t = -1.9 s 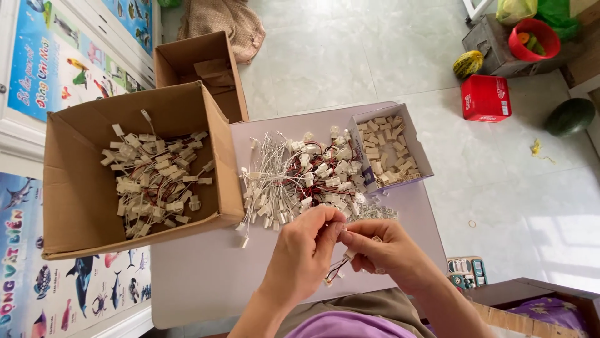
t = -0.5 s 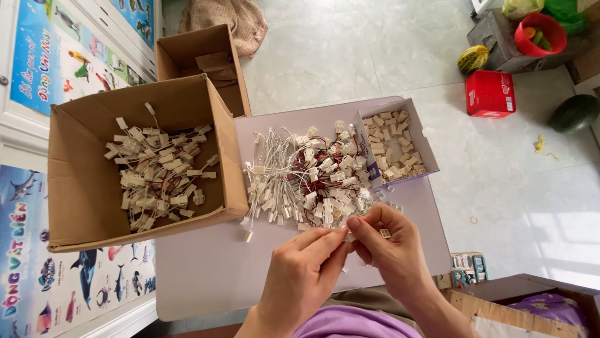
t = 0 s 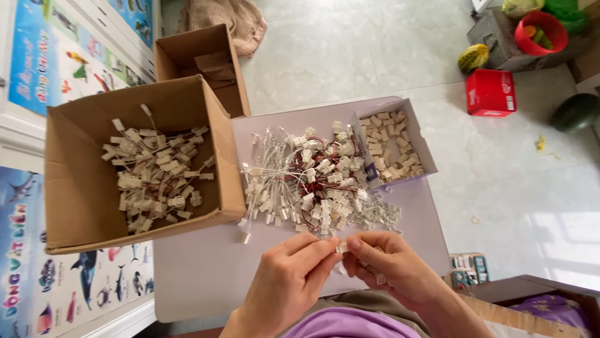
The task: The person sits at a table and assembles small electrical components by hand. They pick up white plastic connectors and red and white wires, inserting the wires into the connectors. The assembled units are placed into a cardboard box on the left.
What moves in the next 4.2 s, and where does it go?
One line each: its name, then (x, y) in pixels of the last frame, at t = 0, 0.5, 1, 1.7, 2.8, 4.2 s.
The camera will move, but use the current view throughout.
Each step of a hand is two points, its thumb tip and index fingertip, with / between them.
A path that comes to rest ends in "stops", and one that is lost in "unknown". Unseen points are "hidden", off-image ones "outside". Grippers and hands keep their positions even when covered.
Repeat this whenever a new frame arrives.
left hand: (335, 260)/(337, 242) (333, 258)/(335, 241) (253, 201)/(254, 197) (304, 206)/(298, 205) (314, 193)/(317, 190) (358, 223)/(355, 225)
right hand: (355, 241)/(349, 263) (347, 241)/(337, 261) (346, 232)/(343, 235) (330, 214)/(326, 218) (357, 201)/(358, 187) (377, 209)/(362, 210)

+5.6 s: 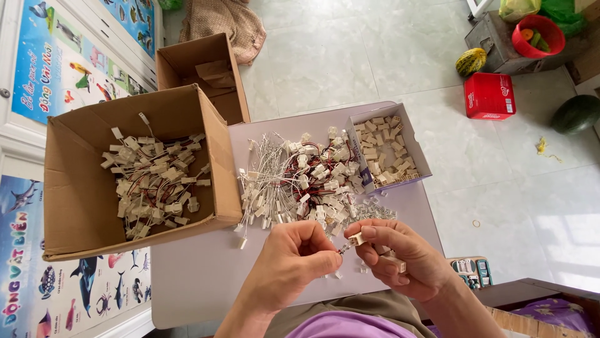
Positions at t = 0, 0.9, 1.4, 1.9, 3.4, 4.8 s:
red and black wire with white plug: (337, 254) (330, 246) (333, 246) (363, 239) (349, 258) (384, 241)
small white connector housing: (356, 239) (339, 245) (342, 242) (381, 230) (346, 250) (380, 237)
left hand: (338, 256)/(330, 261) (331, 251)/(325, 256) (331, 246)/(333, 251) (337, 242)/(331, 243) (343, 254)/(344, 243) (377, 244)/(377, 225)
right hand: (369, 230)/(352, 232) (347, 235)/(333, 238) (353, 235)/(338, 233) (385, 217)/(374, 223) (356, 244)/(347, 254) (390, 221)/(390, 229)

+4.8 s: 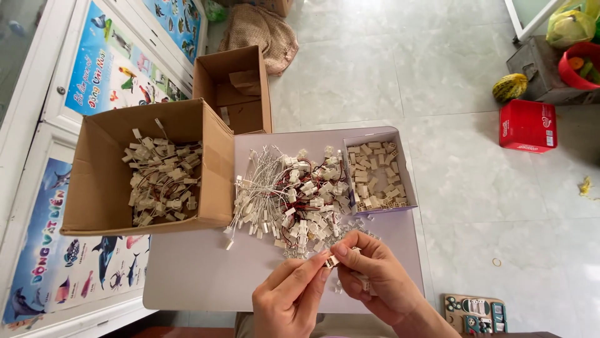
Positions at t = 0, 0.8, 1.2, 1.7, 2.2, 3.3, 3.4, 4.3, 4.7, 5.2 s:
red and black wire with white plug: (334, 266) (330, 264) (301, 273) hidden hidden (312, 314) (312, 317) (323, 285) (325, 289) (315, 286)
small white connector housing: (331, 261) (328, 260) (320, 265) hidden hidden (316, 288) (316, 292) (333, 261) (333, 265) (327, 259)
white wire with white connector: hidden hidden hidden (270, 211) (271, 221) (282, 238) (284, 242) (305, 260) (306, 274) (304, 258)
left hand: (324, 269)/(323, 251) (322, 269)/(321, 250) (291, 253)/(294, 252) (271, 220)/(273, 225) (272, 227)/(272, 235) (279, 236)/(284, 234) (270, 229)/(275, 228) (302, 262)/(300, 268) (307, 274)/(299, 279) (303, 258)/(304, 264)
right hand: (344, 244)/(345, 253) (339, 242)/(341, 250) (325, 247)/(325, 255) (289, 242)/(282, 222) (279, 243)/(281, 230) (298, 268)/(304, 284) (298, 273)/(303, 289) (321, 239)/(318, 246) (318, 245)/(316, 253) (316, 238)/(316, 250)

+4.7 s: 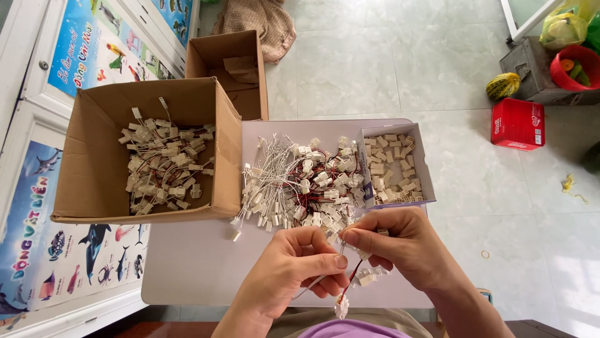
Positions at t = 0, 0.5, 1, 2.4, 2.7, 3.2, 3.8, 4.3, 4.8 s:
red and black wire with white plug: (352, 276) (342, 272) (337, 269) (339, 258) (334, 252) (331, 245) (326, 240) (316, 242) (324, 236)
small white connector housing: (364, 254) (357, 248) (353, 251) (351, 244) (346, 244) (342, 240) (335, 238) stops
white wire with white connector: (337, 258) (335, 242) (332, 238) (336, 252) (335, 248) (333, 242) (329, 238) (332, 230) (330, 231)
left hand: (340, 257)/(330, 262) (335, 242)/(334, 248) (327, 239)/(327, 245) (331, 265)/(326, 271) (332, 257)/(326, 265) (329, 249)/(325, 259) (328, 243)/(326, 254) (327, 236)/(327, 241) (323, 237)/(318, 236)
right hand: (351, 232)/(347, 240) (349, 225)/(347, 237) (345, 229)/(343, 239) (356, 226)/(353, 226) (353, 230)/(355, 225) (350, 231)/(355, 229) (343, 237)/(342, 230) (347, 233)/(346, 227) (345, 235)/(343, 232)

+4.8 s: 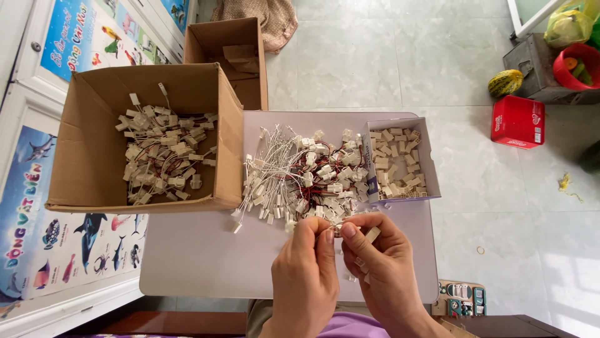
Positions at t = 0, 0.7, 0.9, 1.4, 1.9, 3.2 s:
red and black wire with white plug: (330, 229) (334, 230) (331, 233) (323, 242) (320, 249) (316, 253)
small white connector housing: (338, 228) (340, 229) (341, 231) (344, 235) (337, 239) (333, 243)
white wire with white connector: (337, 224) (348, 230) (345, 231) (307, 258) stops
left hand: (330, 230)/(324, 229) (334, 234)/(327, 232) (337, 233)/(330, 231) (322, 247)/(312, 250) (327, 250)/(318, 249) (327, 246)/(318, 244)
right hand: (351, 228)/(349, 225) (351, 226)/(344, 221) (350, 230)/(340, 224) (360, 223)/(347, 224) (351, 228)/(340, 227) (343, 232)/(333, 234)

